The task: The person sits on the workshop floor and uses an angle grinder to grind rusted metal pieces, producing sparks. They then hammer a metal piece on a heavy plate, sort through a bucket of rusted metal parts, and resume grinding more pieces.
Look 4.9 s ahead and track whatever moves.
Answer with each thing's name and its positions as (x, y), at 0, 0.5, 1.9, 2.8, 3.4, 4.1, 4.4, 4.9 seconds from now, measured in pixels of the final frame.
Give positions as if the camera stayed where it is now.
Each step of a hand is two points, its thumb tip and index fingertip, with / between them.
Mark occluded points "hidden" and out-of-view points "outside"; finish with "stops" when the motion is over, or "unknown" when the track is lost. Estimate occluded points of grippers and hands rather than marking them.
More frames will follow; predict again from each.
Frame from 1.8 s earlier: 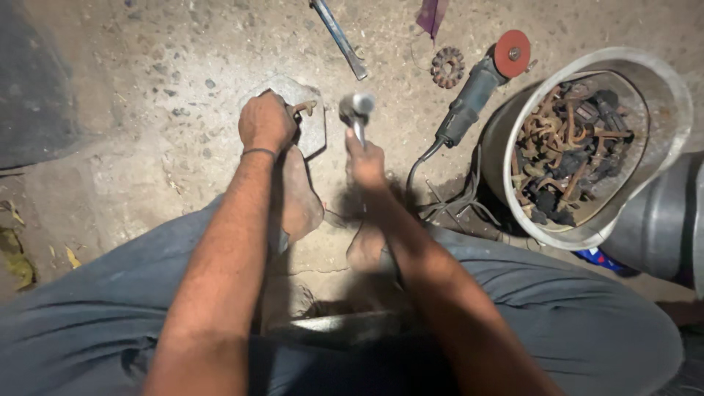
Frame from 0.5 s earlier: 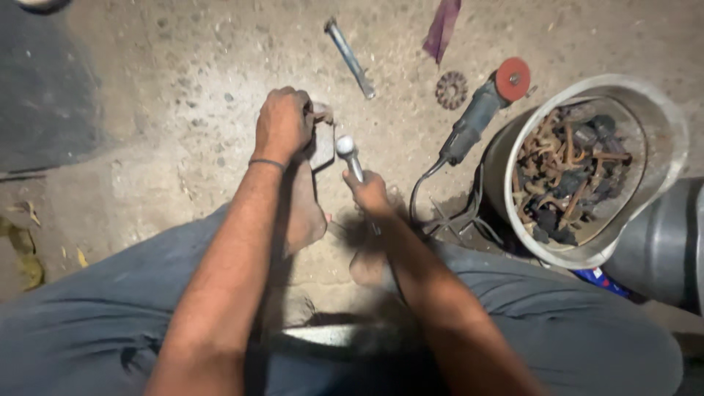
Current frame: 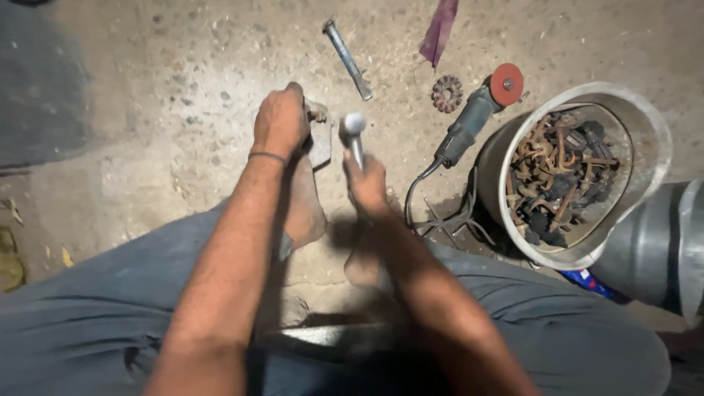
steel hammer: (356, 145) (349, 125) (342, 138) (353, 137) (367, 101) (444, 47) (339, 143) (358, 127)
left hand: (301, 107)/(297, 101) (303, 106)/(304, 102) (300, 105)/(297, 100) (291, 120)/(285, 117) stops
right hand: (344, 148)/(347, 165) (341, 134)/(344, 150) (332, 146)/(343, 158) (342, 139)/(342, 155) (356, 112)/(354, 129) (392, 87)/(381, 112) (327, 139)/(331, 153) (348, 127)/(346, 138)

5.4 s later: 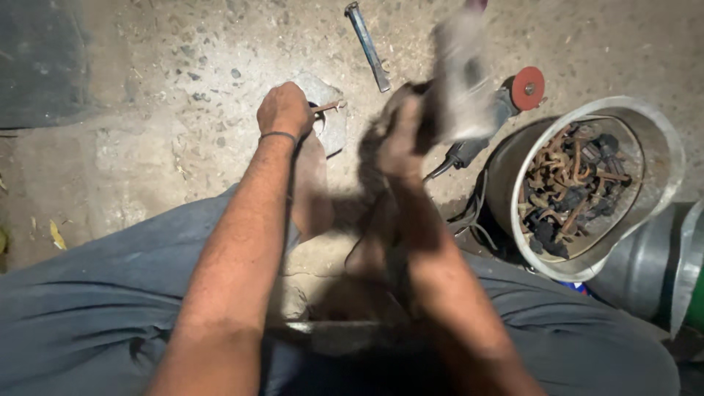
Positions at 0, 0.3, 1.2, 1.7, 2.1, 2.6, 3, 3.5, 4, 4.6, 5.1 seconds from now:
steel hammer: (445, 99) (374, 129) (406, 110) (397, 157) (403, 156) (398, 155) (411, 110) (415, 95) (399, 113) (408, 158) (435, 168)
short rusty copper strip: (323, 108) (324, 106) (324, 105) (327, 97) (327, 98) (328, 101) (326, 104) (327, 105) (327, 103) (320, 93) (315, 77)
left hand: (306, 109)/(300, 106) (308, 107)/(300, 102) (311, 108)/(302, 104) (313, 95)/(306, 95) (319, 101)/(307, 101) (313, 105)/(314, 101) (311, 106)/(314, 101) (308, 103)/(310, 105) (310, 106)/(312, 104) (312, 101)/(304, 101) (311, 85)/(301, 91)
right hand: (401, 101)/(392, 107) (362, 124)/(356, 145) (375, 108)/(368, 123) (364, 150)/(365, 172) (367, 153)/(367, 172) (363, 154)/(363, 173) (364, 124)/(363, 138) (366, 110)/(369, 123) (359, 128)/(361, 145) (367, 162)/(366, 181) (394, 174)/(403, 191)

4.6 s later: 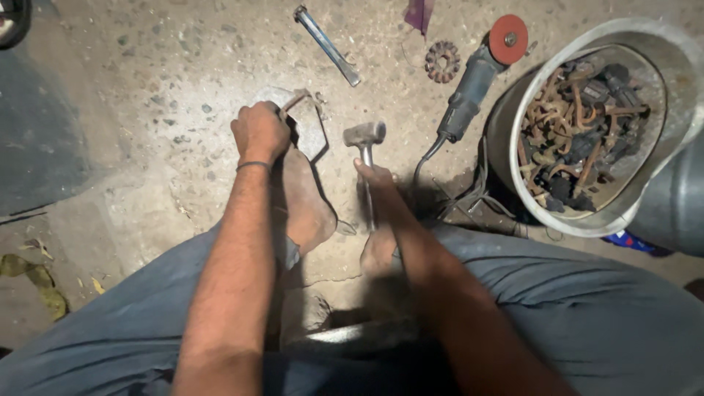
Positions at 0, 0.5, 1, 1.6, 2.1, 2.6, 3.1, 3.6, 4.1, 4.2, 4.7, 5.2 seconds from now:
steel hammer: (366, 153) (408, 154) (384, 158) stops
short rusty copper strip: (290, 103) (279, 90) (274, 92) (274, 92) (274, 92) (273, 92) (274, 92) (273, 92) (271, 91) stops
small metal fragment: hidden hidden (324, 116) (317, 108) (348, 86) (380, 65) stops
left hand: (284, 113)/(277, 115) (277, 98)/(270, 107) (273, 106)/(265, 115) (275, 109)/(265, 116) (277, 110)/(265, 116) (276, 110)/(264, 115) (277, 110)/(265, 116) (274, 107)/(264, 114) (271, 107)/(262, 115) stops
right hand: (355, 159)/(360, 177) (389, 163)/(403, 177) (323, 121)/(325, 111) (329, 108)/(319, 96) (354, 63)/(352, 52) (327, 108)/(328, 100) (330, 124)/(328, 114) (363, 89)/(367, 74) (325, 120)/(323, 110) (336, 108)/(339, 100) (322, 136)/(316, 126) (326, 134)/(318, 124)

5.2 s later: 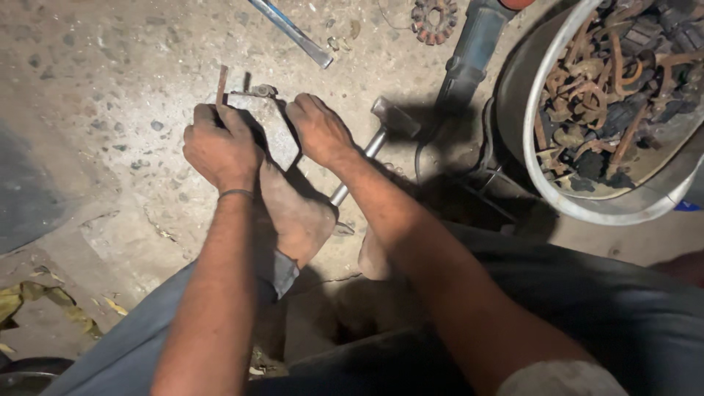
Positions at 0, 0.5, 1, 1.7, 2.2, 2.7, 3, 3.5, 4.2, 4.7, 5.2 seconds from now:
short rusty copper strip: (221, 86) (224, 85) (224, 85) (222, 86) (222, 86) (235, 63) (302, 65) (274, 81) (359, 174) (344, 63) outside
left hand: (226, 107)/(217, 116) (228, 105)/(220, 115) (229, 105)/(222, 115) (226, 105)/(219, 116) (228, 106)/(219, 111) (239, 81)/(230, 73) (301, 83)/(295, 76) (278, 101)/(266, 106) (355, 185)/(350, 167) outside outside
right hand: (304, 122)/(293, 113) (359, 59)/(362, 50) (347, 99)/(347, 94) (359, 54)/(346, 13) (351, 55)/(345, 26) (518, 110)/(531, 60) outside outside outside outside (700, 200)/(666, 189)

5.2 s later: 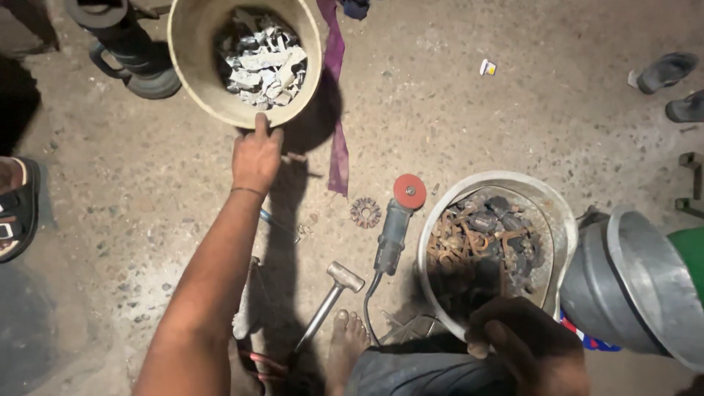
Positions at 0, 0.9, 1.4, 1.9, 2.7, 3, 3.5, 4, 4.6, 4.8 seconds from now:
short rusty copper strip: (292, 157) (322, 280) (312, 289) (303, 298) (299, 314) (206, 300) (201, 312) (281, 307) (265, 336) (337, 160)
empty aluminium pot: (636, 286) (636, 286) (636, 286) (636, 286) (636, 286) (634, 287) (682, 252) (431, 231) (299, 281) (395, 165)
dirty plastic bucket: (246, 57) (276, 101) (276, 101) (276, 101) (276, 101) (276, 101) hidden hidden hidden hidden
left hand: (273, 138)/(274, 135) (317, 275)/(309, 278) (330, 304)/(322, 298) (306, 312)/(299, 304) (298, 322)/(292, 318) (206, 318)/(206, 304) (194, 339)/(193, 328) (246, 349)/(257, 324) (251, 350)/(250, 323) (247, 354)/(231, 350)
right hand: (496, 330)/(485, 324) (462, 315)/(457, 308) (446, 303)/(446, 294) (582, 309)/(573, 305) (686, 330)/(670, 309) (688, 342)/(644, 315) outside (523, 266)/(534, 259) (399, 251)/(404, 239) (488, 150)/(489, 140)

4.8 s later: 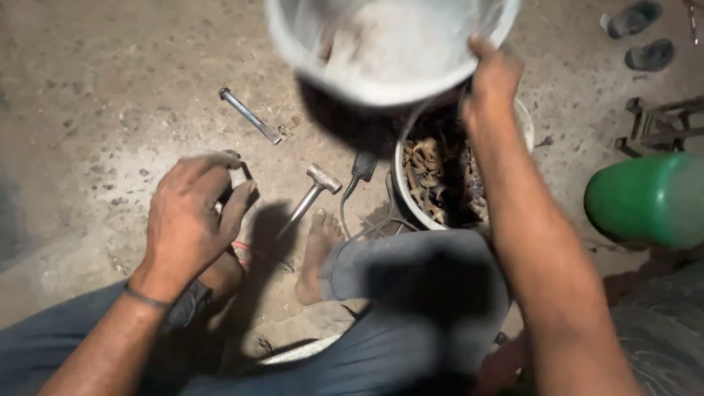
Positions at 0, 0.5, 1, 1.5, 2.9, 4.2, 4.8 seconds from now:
angle grinder with red disc: (366, 161) (366, 161) (366, 161) (366, 161) (366, 161) (357, 136) (448, 203)
empty aluminium pot: (391, 31) (442, 44) (444, 50) stops
rusty metal strip with clamp end: hidden hidden hidden hidden (227, 172) (221, 171) (210, 186)
left hand: (248, 190)/(234, 185) (244, 244)/(239, 210) (249, 260)/(241, 223) (256, 244)/(259, 236) (217, 184)/(217, 182) (214, 171)/(207, 162) (421, 278)/(422, 243)
right hand: (472, 43)/(474, 36) (495, 44)/(486, 48) (477, 92)/(491, 88) (446, 131)/(454, 124) (325, 202)/(332, 197) (344, 138)/(358, 132) (438, 217)/(434, 166)

